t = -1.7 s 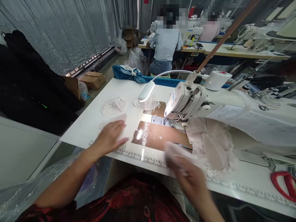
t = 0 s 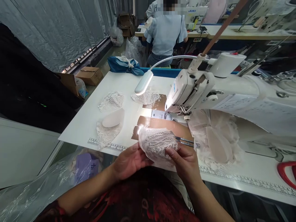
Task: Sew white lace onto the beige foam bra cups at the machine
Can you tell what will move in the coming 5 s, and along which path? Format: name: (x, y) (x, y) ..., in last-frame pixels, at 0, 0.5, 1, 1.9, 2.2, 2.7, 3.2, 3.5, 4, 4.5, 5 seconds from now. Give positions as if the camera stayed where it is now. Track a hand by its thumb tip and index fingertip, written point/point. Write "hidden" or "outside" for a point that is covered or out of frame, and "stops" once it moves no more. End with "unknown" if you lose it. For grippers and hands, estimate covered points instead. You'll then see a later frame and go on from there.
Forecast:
beige foam bra cup with white lace: (158, 147) (159, 146) (149, 158) (153, 159) (156, 156) (150, 115) (158, 125) (158, 119) (158, 114) (156, 112) (135, 120)
left hand: (141, 146)/(150, 140) (141, 168)/(131, 171) (150, 159)/(153, 151) (158, 152)/(157, 151) (161, 145)/(157, 147) (158, 121)/(156, 125) (164, 127)/(165, 128) (164, 123)/(166, 121) (164, 121)/(166, 117) (163, 121)/(165, 114) (145, 107)/(144, 101)
right hand: (165, 148)/(164, 154) (169, 146)/(168, 144) (154, 152)/(154, 156) (159, 147)/(161, 152) (161, 143)/(163, 147) (178, 128)/(173, 128) (172, 131)/(164, 131) (173, 128)/(164, 124) (173, 127)/(165, 125) (172, 127)/(164, 124) (172, 126)/(163, 123)

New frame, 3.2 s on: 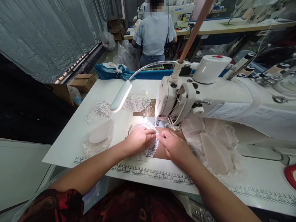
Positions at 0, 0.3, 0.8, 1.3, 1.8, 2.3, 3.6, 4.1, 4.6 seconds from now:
beige foam bra cup with white lace: (146, 139) (145, 132) (145, 126) (143, 124) (119, 137) (119, 137) (119, 137) (115, 133) (85, 135)
beige foam bra cup with white lace: (99, 138) (99, 138) (99, 138) (99, 138) (99, 138) (99, 138) (136, 163) (141, 174) (141, 179)
white lace piece: (137, 103) (137, 103) (137, 103) (137, 103) (140, 106) (122, 98) stops
left hand: (155, 139)/(157, 138) (156, 132)/(158, 129) (155, 131)/(158, 125) (154, 130)/(156, 121) (133, 117)/(133, 110) (118, 100)/(118, 97) (135, 172)/(126, 178) (136, 145)/(138, 144) (110, 151)/(108, 132)
right hand: (165, 140)/(157, 140) (166, 137)/(157, 133) (165, 136)/(158, 133) (165, 135)/(156, 132) (164, 135)/(156, 131) (164, 135)/(157, 130) (145, 167)/(143, 139) (149, 160)/(143, 157) unknown

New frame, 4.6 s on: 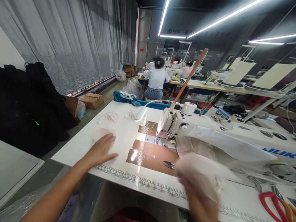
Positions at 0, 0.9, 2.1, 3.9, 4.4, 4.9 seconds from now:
beige foam bra cup with white lace: (147, 176) (149, 185) (144, 178) hidden (145, 144) (145, 143)
left hand: (118, 155)/(119, 140) (137, 177)/(142, 161) (131, 162)/(139, 162) unknown

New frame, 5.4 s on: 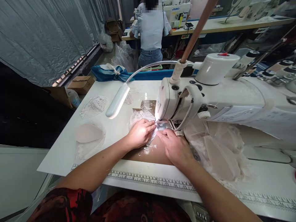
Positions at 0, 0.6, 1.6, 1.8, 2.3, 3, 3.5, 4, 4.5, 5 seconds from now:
beige foam bra cup with white lace: (142, 126) (146, 143) (147, 150) (144, 145) (143, 141) (144, 140) (142, 140) stops
left hand: (154, 131)/(158, 126) (145, 152)/(154, 153) (150, 141)/(157, 131) (146, 136)/(156, 129) (152, 141)/(149, 142) (147, 147)/(155, 147) (150, 148)/(158, 147) (150, 148)/(158, 148) (148, 147)/(155, 140) (147, 146)/(153, 141)
right hand: (168, 141)/(158, 134) (168, 140)/(158, 137) (167, 138)/(159, 132) (164, 138)/(159, 134) (168, 140)/(161, 139) (167, 151)/(161, 151) (167, 151)/(161, 151) (167, 150)/(159, 148) stops

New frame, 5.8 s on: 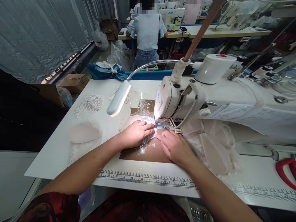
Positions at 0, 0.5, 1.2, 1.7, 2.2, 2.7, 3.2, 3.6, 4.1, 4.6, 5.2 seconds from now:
beige foam bra cup with white lace: (138, 128) (138, 124) (141, 137) (142, 139) (144, 145) (143, 144) (143, 142) (142, 133) (143, 129) (141, 126) (141, 126)
left hand: (146, 134)/(155, 131) (146, 129)/(156, 127) (147, 133)/(146, 132) (150, 138)/(152, 135) (153, 141)/(155, 133) (150, 140)/(156, 133) (151, 141)/(155, 131) (146, 136)/(155, 131) (152, 135)/(156, 131) (151, 132)/(154, 127) (150, 139)/(155, 135)
right hand: (163, 141)/(157, 138) (164, 137)/(155, 132) (164, 136)/(157, 134) (163, 138)/(155, 135) (165, 139)/(158, 136) (164, 139)/(157, 136) (163, 138)/(156, 133) (163, 137)/(155, 132) (163, 138)/(156, 135) (162, 135)/(156, 131) (162, 137)/(154, 133)

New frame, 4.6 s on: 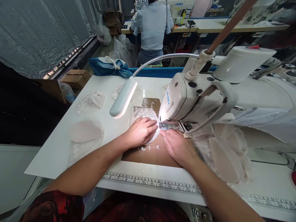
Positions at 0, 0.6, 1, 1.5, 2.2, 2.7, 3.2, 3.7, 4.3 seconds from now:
beige foam bra cup with white lace: (145, 126) (145, 126) (145, 126) (145, 126) (146, 125) (146, 125) (145, 122) (141, 117) (131, 119)
left hand: (156, 133)/(159, 127) (155, 141)/(159, 137) (157, 140)/(161, 134) (155, 141)/(160, 137) (154, 145)/(158, 135) (155, 140)/(159, 137) (154, 134)/(158, 130) (148, 124)/(151, 118) (89, 126)/(83, 126)
right hand: (166, 137)/(160, 131) (167, 139)/(159, 134) (167, 138)/(160, 131) (168, 140)/(159, 135) (167, 137)/(161, 130) (167, 142)/(159, 138) (168, 139)/(159, 131) (166, 139)/(160, 133) (166, 140)/(160, 135)

